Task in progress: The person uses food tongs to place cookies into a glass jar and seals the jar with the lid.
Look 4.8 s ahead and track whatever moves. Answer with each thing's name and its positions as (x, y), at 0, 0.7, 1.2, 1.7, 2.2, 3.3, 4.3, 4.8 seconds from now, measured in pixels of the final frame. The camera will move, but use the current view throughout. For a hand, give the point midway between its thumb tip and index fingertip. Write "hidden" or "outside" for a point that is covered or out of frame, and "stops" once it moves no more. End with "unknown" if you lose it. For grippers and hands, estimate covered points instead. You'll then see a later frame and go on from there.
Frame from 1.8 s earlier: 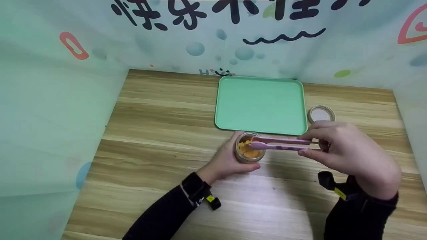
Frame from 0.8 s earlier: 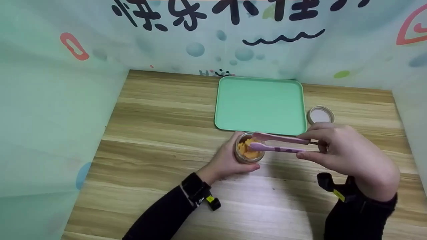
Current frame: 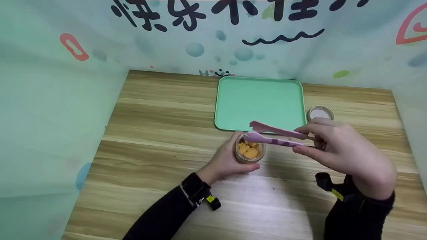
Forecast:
pink-tipped metal food tongs: (291, 139) (296, 120) (302, 119) (319, 113) (344, 112) (340, 118) stops
round white jar lid: (320, 115) (320, 115) (320, 115) (320, 115) (320, 115) (320, 115) (324, 117) (296, 119)
right hand: (294, 141) (297, 122) (297, 114) (315, 106) (340, 106) (322, 103) (316, 113) (290, 114)

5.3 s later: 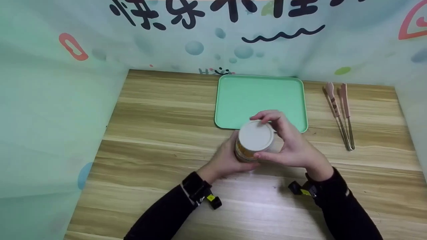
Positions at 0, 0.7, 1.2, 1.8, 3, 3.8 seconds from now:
round white jar lid: (256, 136) (251, 144) stops
right hand: (258, 135) (249, 142) (244, 143) stops

